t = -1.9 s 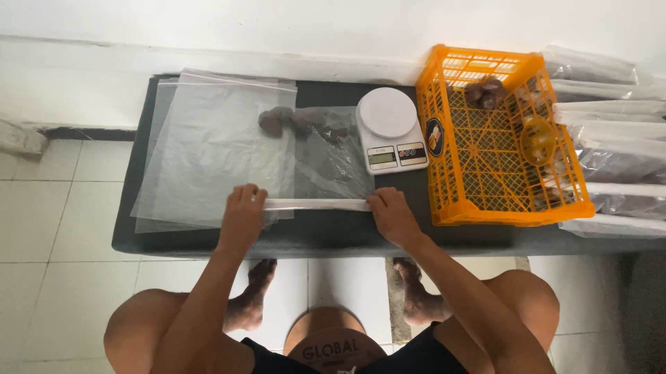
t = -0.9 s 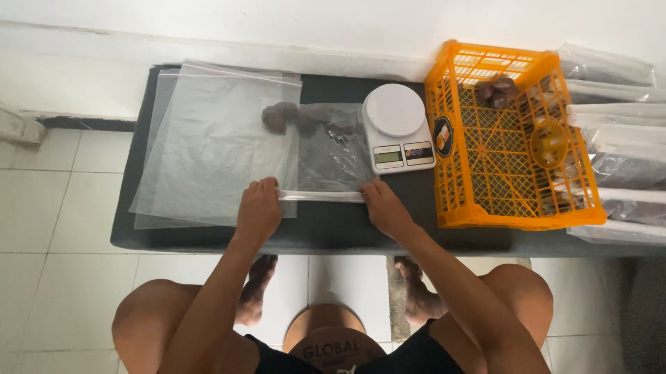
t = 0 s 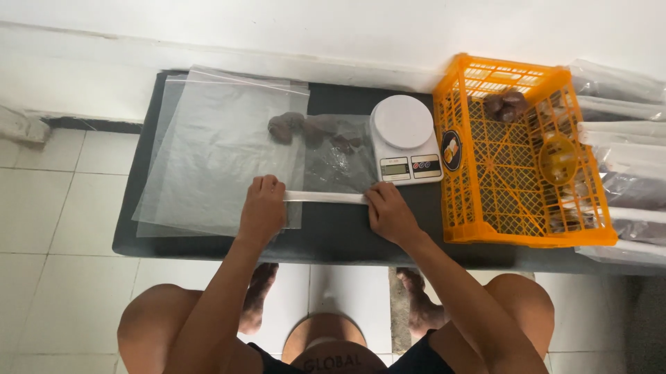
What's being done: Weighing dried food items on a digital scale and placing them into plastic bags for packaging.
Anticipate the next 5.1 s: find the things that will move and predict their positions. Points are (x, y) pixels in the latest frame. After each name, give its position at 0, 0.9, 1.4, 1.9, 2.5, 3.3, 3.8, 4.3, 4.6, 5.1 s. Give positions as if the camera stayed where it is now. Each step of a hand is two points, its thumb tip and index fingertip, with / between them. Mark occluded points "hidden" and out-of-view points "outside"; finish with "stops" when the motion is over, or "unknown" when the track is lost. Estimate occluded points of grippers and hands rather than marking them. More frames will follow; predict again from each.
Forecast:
clear plastic bag filled with brown fruits: (327, 158) (325, 156) (324, 154) (324, 153) (325, 155) (332, 158) (347, 183) (357, 196) stops
left hand: (280, 199)/(280, 193) (276, 191)/(276, 183) (283, 191)/(283, 184) (285, 183)/(284, 178) (284, 168)/(285, 165) (298, 169)/(301, 164) (318, 195)/(318, 183) (325, 195)/(324, 193) (328, 190)/(327, 191) (331, 195)/(329, 193)
right hand: (369, 200)/(366, 197) (367, 194)/(362, 192) (365, 195)/(358, 191) (360, 192)/(358, 186) (374, 177)/(366, 173) (379, 174)/(368, 169) (383, 192)/(380, 188) (398, 203)/(390, 202) (396, 200)/(387, 198) (388, 207)/(384, 197)

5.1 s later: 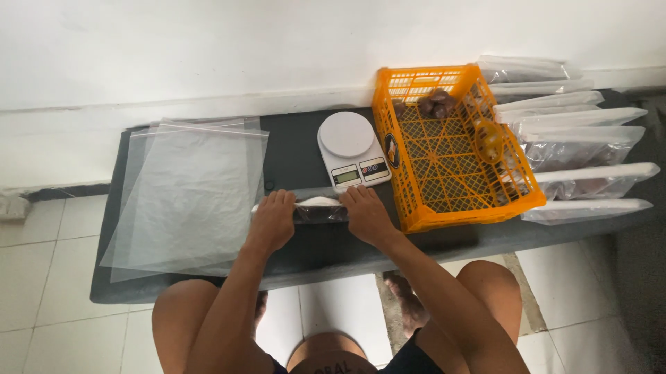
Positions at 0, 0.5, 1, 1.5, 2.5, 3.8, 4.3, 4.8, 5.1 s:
clear plastic bag filled with brown fruits: (316, 206) (319, 206) (360, 209) (562, 163) (589, 162) stops
brown teardrop-shaped fruit: (399, 107) (399, 107) (399, 107) (399, 107) (399, 107) hidden (402, 117) (431, 90) (355, 147)
left hand: (293, 208)/(291, 207) (292, 205)/(289, 208) (324, 207)/(321, 206) (519, 157)/(533, 152) (486, 160)/(503, 145) (271, 210)/(246, 200) (269, 202)/(253, 195) stops
right hand: (348, 210)/(342, 202) (351, 203)/(346, 199) (413, 202)/(397, 195) (615, 150)/(609, 150) (656, 165)/outside (410, 121)/(430, 108) (394, 124)/(395, 106) (421, 93)/(433, 82) (356, 155)/(348, 139)

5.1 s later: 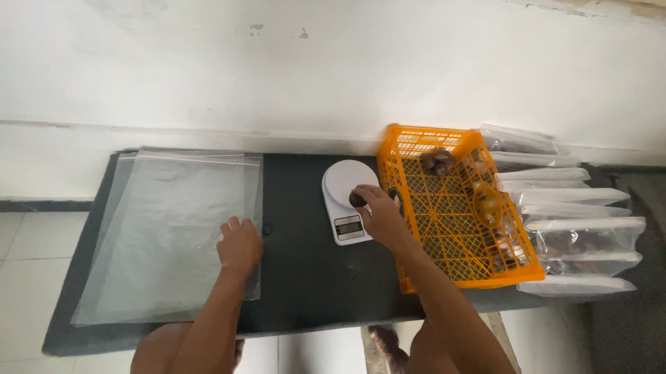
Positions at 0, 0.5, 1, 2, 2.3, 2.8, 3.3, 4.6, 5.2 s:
brown teardrop-shaped fruit: (440, 168) (440, 168) (440, 168) (440, 168) (441, 169) (442, 169) (447, 177) (337, 172) (340, 173)
left hand: (261, 240)/(246, 230) (258, 247)/(245, 235) (262, 244)/(248, 230) (289, 243)/(287, 222) (297, 245)/(298, 226) (294, 244)/(296, 226) (299, 246)/(302, 231) (330, 178)/(333, 166) (326, 170)/(337, 163)
right hand: (359, 207)/(354, 190) (354, 201)/(352, 186) (349, 206)/(353, 177) (429, 206)/(446, 190) (421, 182)/(440, 163) (436, 173)/(446, 166) (438, 184)/(452, 174) (442, 233)/(447, 225) (463, 227)/(469, 219)

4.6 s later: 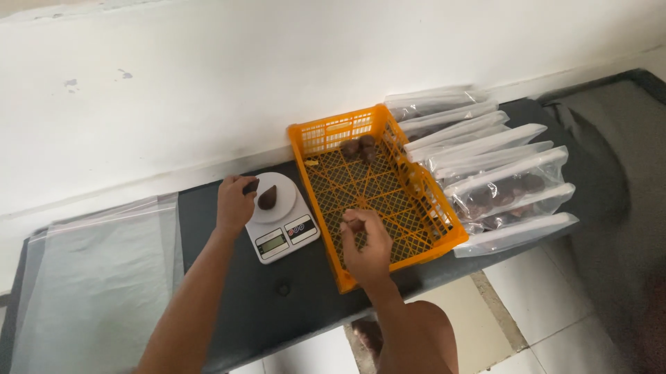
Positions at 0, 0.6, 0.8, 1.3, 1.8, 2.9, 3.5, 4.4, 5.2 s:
brown teardrop-shaped fruit: (350, 149) (350, 149) (350, 149) (353, 146) hidden (250, 206) stops
brown teardrop-shaped fruit: (368, 153) (368, 153) (368, 153) (368, 153) (368, 153) (368, 153) (368, 153) (366, 150) (281, 163)
left hand: (255, 192)/(254, 179) (252, 185)/(263, 174) (275, 161)/(283, 153) (350, 158)/(352, 142) (349, 157)/(354, 145) (253, 211)/(244, 207) (285, 181)/(284, 171) (366, 174)/(369, 158) (291, 173)/(283, 165)
right hand: (344, 224)/(344, 215) (369, 210)/(369, 201) (374, 204)/(375, 195) (381, 196)/(383, 189) (376, 195)/(377, 187) (351, 210)/(351, 201) (360, 214)/(358, 202) (360, 230)/(365, 214) (364, 235)/(369, 217)

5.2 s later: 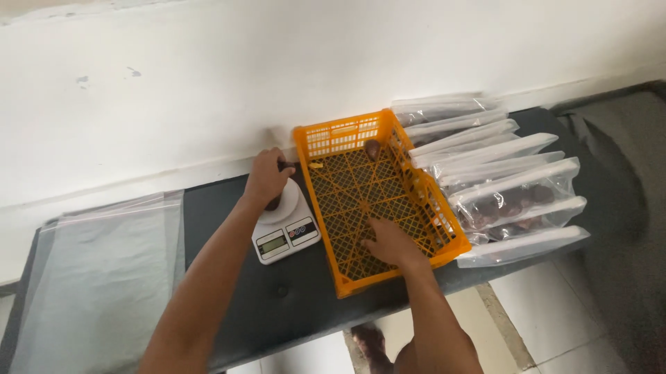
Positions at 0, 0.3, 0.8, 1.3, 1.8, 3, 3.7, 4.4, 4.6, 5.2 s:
brown teardrop-shaped fruit: (284, 166) (281, 172) (283, 178) (284, 184) stops
brown teardrop-shaped fruit: (373, 150) (373, 150) (373, 150) (373, 150) (374, 149) (303, 154) (291, 181) (281, 207) stops
left hand: (295, 176)/(286, 168) (291, 179)/(282, 176) (298, 185)/(283, 177) (325, 153)/(319, 148) (382, 172)/(383, 151) (308, 158)/(301, 143) (297, 208)/(280, 207) (210, 250)/(193, 252) (164, 288)/(147, 287) (197, 292)/(165, 287)
right hand: (364, 243)/(370, 225) (363, 242)/(368, 223) (361, 241)/(367, 224) (360, 241)/(366, 224) (357, 240)/(363, 224) (355, 242)/(364, 225) (359, 247)/(363, 231) (356, 240)/(362, 231) (357, 227)/(359, 212) (271, 248)/(264, 248)

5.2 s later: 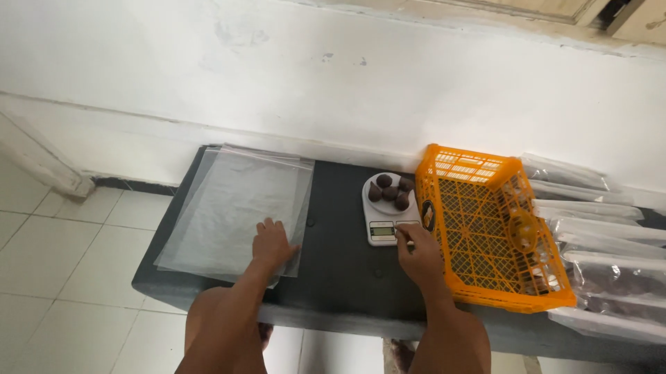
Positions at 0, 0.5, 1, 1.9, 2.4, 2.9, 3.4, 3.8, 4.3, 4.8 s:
empty clear zip bag: (239, 213) (241, 212) (244, 212) (319, 245) (414, 274) (402, 260) (227, 222) (241, 229) (240, 233) (265, 233)
left hand: (302, 245)/(277, 230) (274, 236)/(270, 238) (270, 233)/(270, 231) (281, 233)/(278, 236) (343, 232)/(342, 227) (342, 252)/(350, 248) (236, 228)/(242, 235) (287, 246)/(286, 252) (293, 251)/(291, 263) (269, 255)/(274, 261)
right hand: (398, 230)/(395, 228) (373, 239)/(371, 237) (276, 282)/(284, 261) (391, 217)/(388, 220) (502, 237)/(492, 229) (490, 226)/(490, 207) (395, 222)/(397, 215) (303, 264)/(305, 252) (311, 269)/(314, 264) (349, 245)/(347, 240)

